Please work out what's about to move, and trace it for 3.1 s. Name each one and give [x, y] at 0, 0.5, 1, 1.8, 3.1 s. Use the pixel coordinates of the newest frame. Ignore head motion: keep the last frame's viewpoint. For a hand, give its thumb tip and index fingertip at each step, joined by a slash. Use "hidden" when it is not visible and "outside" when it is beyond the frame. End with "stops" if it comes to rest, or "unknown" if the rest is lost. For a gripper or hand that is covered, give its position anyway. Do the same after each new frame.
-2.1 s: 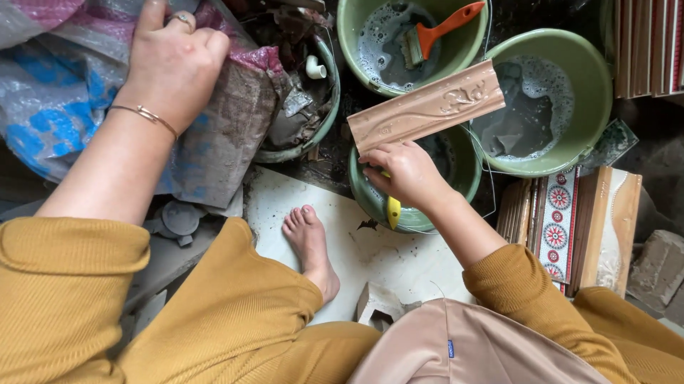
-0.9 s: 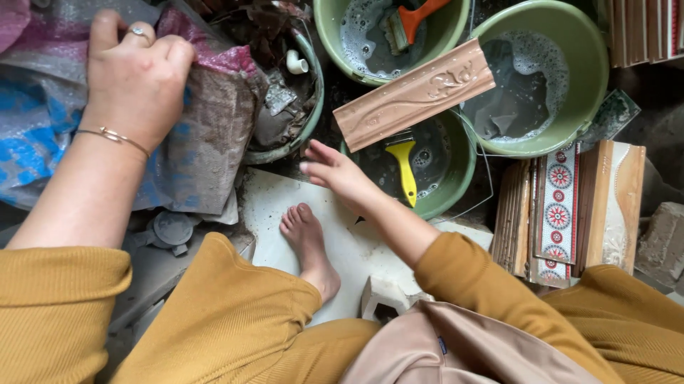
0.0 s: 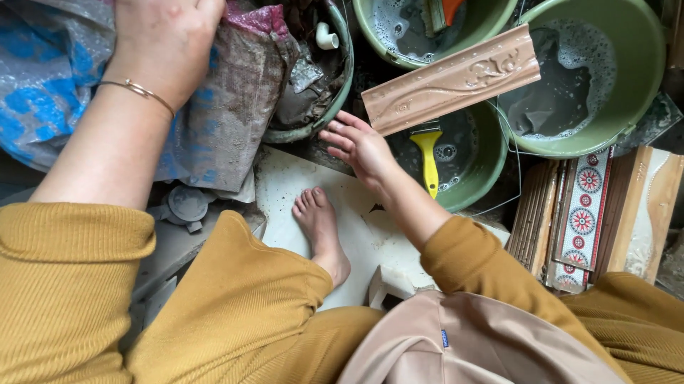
tan embossed border tile: [450, 80] [450, 80] [447, 75] [464, 59] [457, 61]
yellow-handled paintbrush: [426, 149] [432, 150] [492, 145] [467, 86] [537, 105]
woven sack with blue and pink print: [171, 72] [194, 54] [213, 61] stops
right hand: [338, 126]/[334, 112] [417, 174]/[422, 150] [490, 148]/[494, 132] [502, 69]/[498, 65] [573, 80]/[565, 81]

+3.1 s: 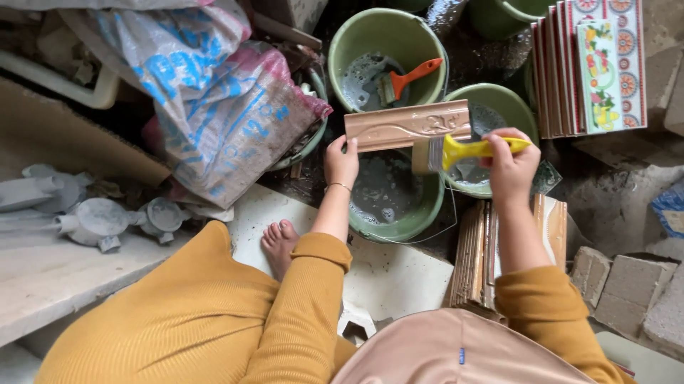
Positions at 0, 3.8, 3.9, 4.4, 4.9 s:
yellow-handled paintbrush: [462, 150] [374, 175] [374, 175] [385, 184] [387, 199]
woven sack with blue and pink print: [219, 105] hidden [174, 112] [208, 84] [226, 104]
right hand: [483, 136]/[478, 136] [291, 164]/[285, 164] [299, 164]/[286, 155] [375, 184]/[375, 175] [399, 197]/[401, 198]

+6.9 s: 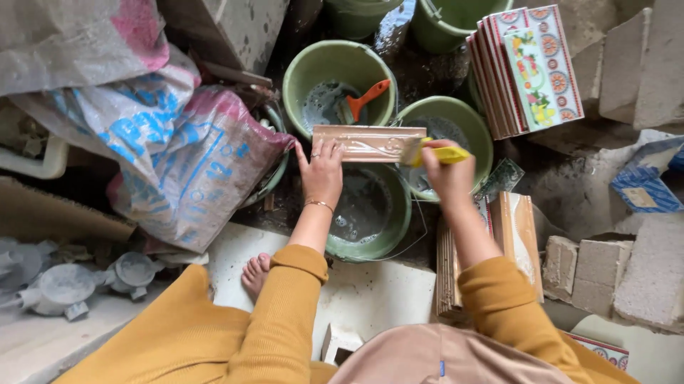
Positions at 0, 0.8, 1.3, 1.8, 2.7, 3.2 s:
yellow-handled paintbrush: [433, 154] [382, 155] [371, 151] [376, 160] [337, 231] [337, 231]
gray cleaning cloth: hidden hidden hidden hidden [429, 170] [417, 134]
left hand: [340, 160]/[344, 147] [324, 157]/[298, 132] [326, 161]/[311, 144] [322, 160]/[303, 144] [338, 152]/[321, 134] [340, 162]/[323, 146]
right hand: [422, 151]/[420, 143] [378, 156]/[377, 146] [367, 149]/[365, 141] [374, 165]/[370, 155] [429, 171]/[433, 156] [418, 141]/[415, 127]

